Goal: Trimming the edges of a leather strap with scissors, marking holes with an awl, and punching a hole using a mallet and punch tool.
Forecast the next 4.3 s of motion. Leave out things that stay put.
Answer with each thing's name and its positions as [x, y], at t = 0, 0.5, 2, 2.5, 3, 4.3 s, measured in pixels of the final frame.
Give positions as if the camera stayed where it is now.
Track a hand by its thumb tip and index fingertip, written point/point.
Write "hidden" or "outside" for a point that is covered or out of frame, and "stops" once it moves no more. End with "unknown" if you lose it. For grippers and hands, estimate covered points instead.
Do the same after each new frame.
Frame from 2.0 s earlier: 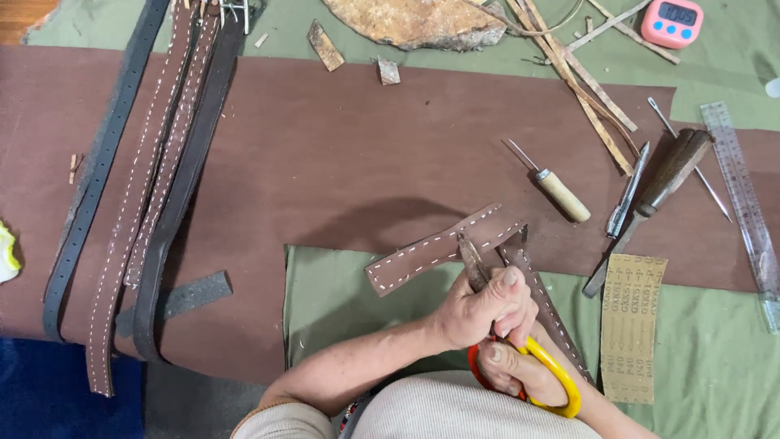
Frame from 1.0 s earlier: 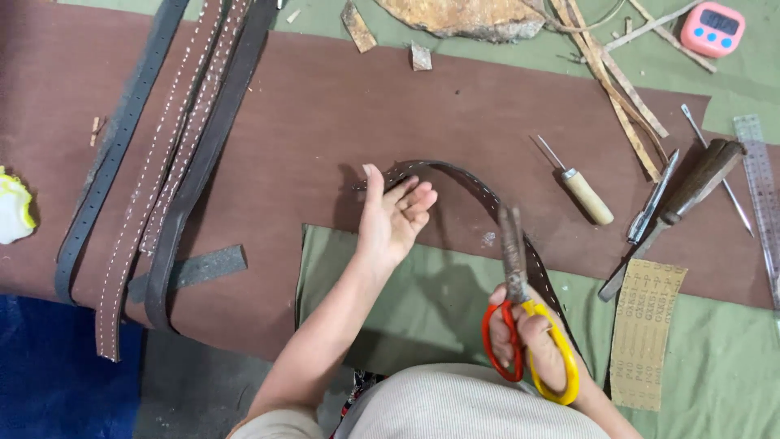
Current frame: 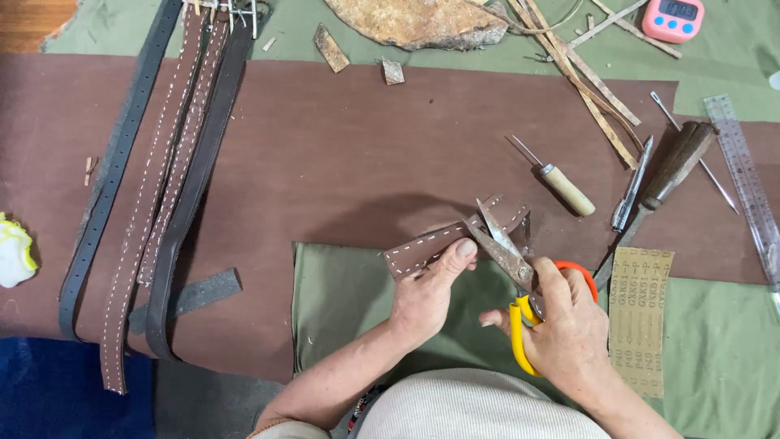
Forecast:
brown leather strap with white stitching: [522, 238] [518, 225] [514, 230] [517, 258] [552, 328] [535, 299]
scissors with red and yellow handles: [526, 280] [522, 281] [503, 270] [574, 276] [540, 231] [525, 176]
left hand: [469, 246]/[475, 259] [477, 248]/[480, 252] [462, 230]/[454, 220] [472, 234]/[470, 256] [484, 242]/[471, 260] [474, 192]/[466, 217]
right hand: [481, 324]/[538, 261] [478, 324]/[533, 262] [470, 315]/[517, 249] [510, 273]/[537, 245] [509, 227]/[527, 206] [499, 224]/[500, 192]

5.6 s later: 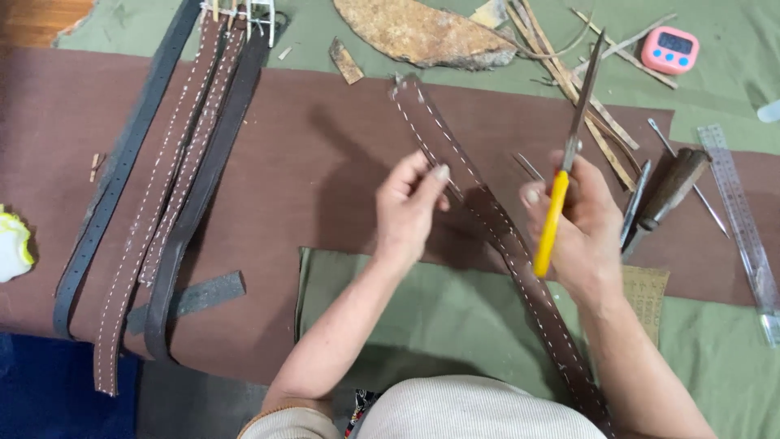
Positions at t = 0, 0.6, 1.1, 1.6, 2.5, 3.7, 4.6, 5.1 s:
brown leather strap with white stitching: [526, 283] [506, 272] [518, 289] [577, 300] [519, 265] [535, 257] [579, 293] [576, 291]
scissors with red and yellow handles: [565, 168] [663, 255] [664, 263] stops
awl with light wooden handle: [529, 169] [529, 169] [529, 169] [529, 169] [529, 169] [554, 162] [462, 162] [453, 155]
left hand: [443, 171]/[442, 158] [411, 164]/[405, 149] [411, 169]/[405, 160] [434, 204]/[424, 199] [445, 208]/[447, 208] [465, 214]/[472, 205] stops
right hand: [530, 194]/[549, 163] [661, 295]/[681, 256] [573, 405]/[584, 394] [721, 402]/[731, 396] [489, 211]/[486, 204] [558, 283]/[577, 265] [495, 259]/[501, 245] [497, 257]/[501, 243]

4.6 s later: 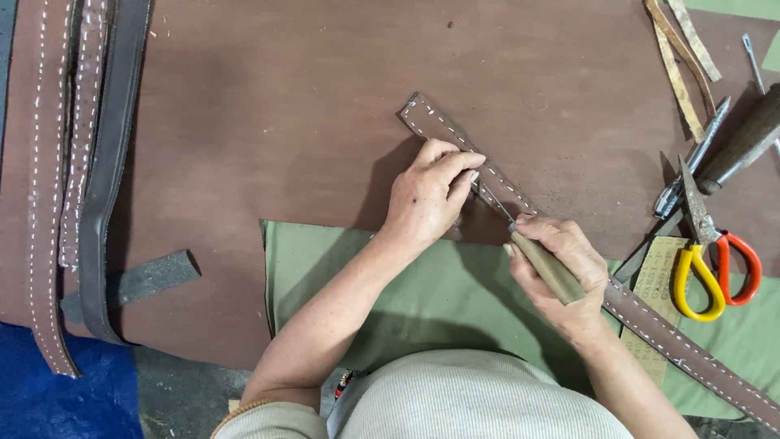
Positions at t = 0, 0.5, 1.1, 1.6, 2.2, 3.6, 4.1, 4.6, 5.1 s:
brown leather strap with white stitching: [619, 300] [616, 299] [616, 296] [625, 303] [639, 315] stops
awl with light wooden handle: [541, 259] [542, 257] [546, 255] [549, 247] [504, 171] [505, 177] [498, 173] [490, 168] [485, 172]
chisel with thick dark wooden handle (mallet): [736, 154] [736, 154] [736, 154] [736, 154] [736, 154] outside [542, 202] outside [566, 263]
left hand: [471, 175]/[481, 161] [470, 175]/[480, 161] [469, 171]/[480, 161] [469, 172]/[478, 161] [531, 255]/[513, 123] [546, 198]/[529, 187] [512, 190]/[497, 197] [529, 190]/[515, 182] [518, 197]/[518, 161]
right hand: [510, 242]/[519, 226] [511, 239]/[520, 224] [512, 238]/[525, 222] [510, 233]/[525, 213] [485, 195]/[489, 169] [739, 248]/outside [600, 278]/[609, 216] [759, 325]/outside [568, 313]/[587, 268]

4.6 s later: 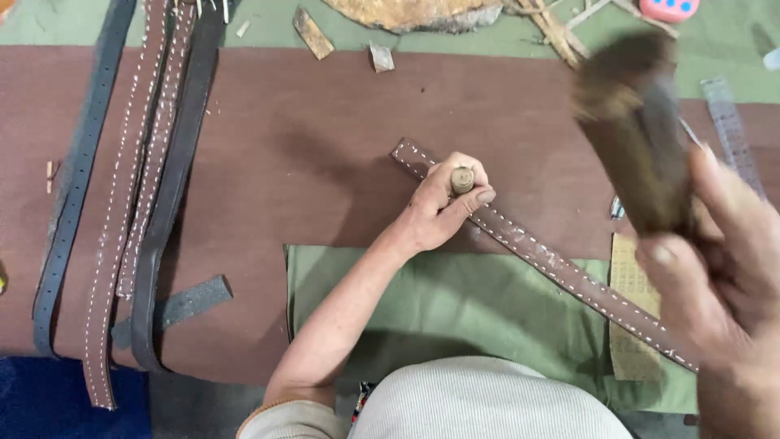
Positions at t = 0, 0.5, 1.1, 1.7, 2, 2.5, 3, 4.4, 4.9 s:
awl with light wooden handle: [462, 180] [462, 182] [453, 181] [468, 182] [475, 187] [474, 195] [472, 190] [448, 186] [456, 187]
chisel with thick dark wooden handle (mallet): [646, 165] [547, 264] [524, 255] [523, 252] [536, 241] [531, 184] [558, 218] [505, 235] [505, 234]
left hand: [489, 189]/[479, 185] [484, 197]/[479, 170] [460, 193]/[459, 156] [484, 199]/[484, 171] [485, 203]/[487, 179] [476, 208]/[480, 191] [484, 209]/[475, 185] [469, 199]/[453, 170] [475, 200]/[458, 171]
right hand: [644, 248]/[692, 160] [555, 308]/[566, 268] [533, 296]/[541, 255] [532, 297]/[542, 257] [546, 284]/[559, 245] [583, 256]/[605, 198] [562, 272]/[584, 221] [524, 282]/[521, 250] [523, 283]/[523, 249]

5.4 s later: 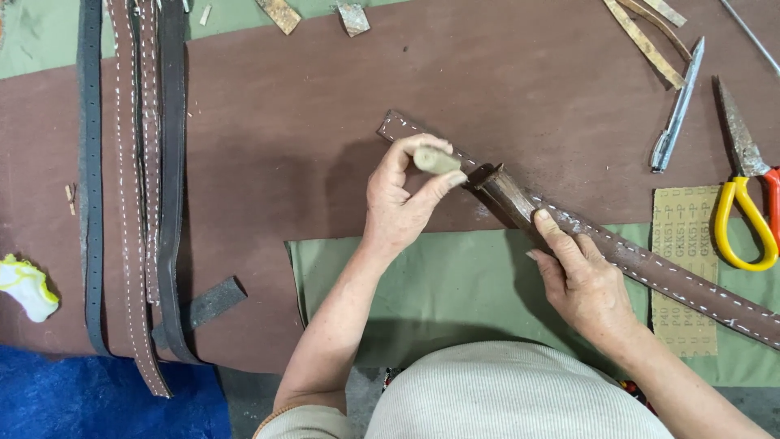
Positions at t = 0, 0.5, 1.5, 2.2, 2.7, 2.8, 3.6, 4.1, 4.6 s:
awl with light wooden handle: [438, 161] [425, 152] [424, 148] [435, 157] [466, 164] [463, 163] [447, 159] [457, 153] [464, 162]
chisel with thick dark wooden handle (mallet): [513, 204] [514, 204] [514, 202] [513, 203] [581, 155] [765, 147] [539, 211] [516, 215] [513, 203]
left hand: [459, 176]/[443, 143] [447, 168]/[428, 136] [436, 163]/[426, 122] [448, 172]/[437, 134] [467, 178]/[467, 150] [469, 179]/[469, 152] [461, 177]/[456, 144] [481, 168]/[451, 144] [477, 174]/[468, 143]
right hand: [541, 255]/[536, 217] [537, 254]/[536, 215] [539, 254]/[538, 216] [539, 253]/[540, 214] [624, 251]/[668, 165] [676, 282]/[680, 283] [551, 260]/[554, 208] [536, 269]/[536, 227] [540, 259]/[537, 222]

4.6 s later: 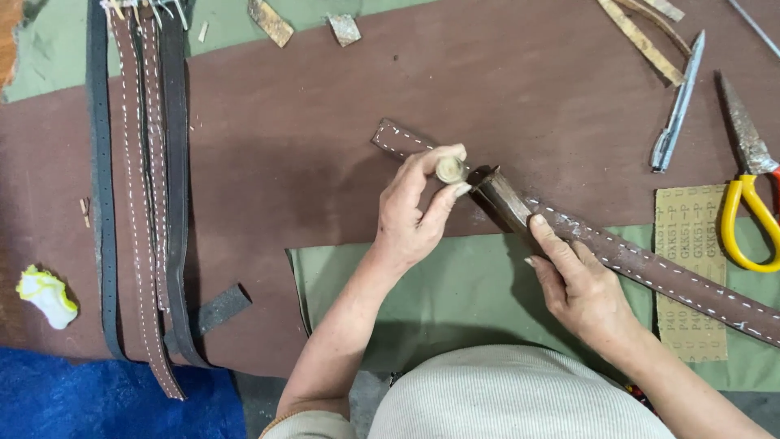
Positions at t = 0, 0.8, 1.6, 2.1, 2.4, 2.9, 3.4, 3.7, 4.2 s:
awl with light wooden handle: [452, 171] [439, 166] [382, 150] [406, 164] [410, 167] [420, 168] [440, 159] [457, 166] hidden
chisel with thick dark wooden handle (mallet): [509, 207] [505, 204] [495, 206] [535, 221] [533, 220] [531, 220] [531, 220] [551, 206] [437, 200]
left hand: [466, 183]/[455, 152] [465, 174]/[438, 148] [406, 156]/[383, 137] [424, 176]/[410, 147] [427, 178]/[415, 148] [438, 178]/[425, 146] [452, 172]/[453, 146] [461, 179]/[465, 153] [441, 181]/[455, 165]
right hand: [538, 263]/[533, 226] [535, 259]/[524, 226] [524, 264]/[523, 224] [552, 277]/[562, 234] [551, 275]/[562, 231] [551, 275]/[560, 229] [552, 274]/[560, 230] [571, 267]/[590, 214] [532, 247]/[487, 198]

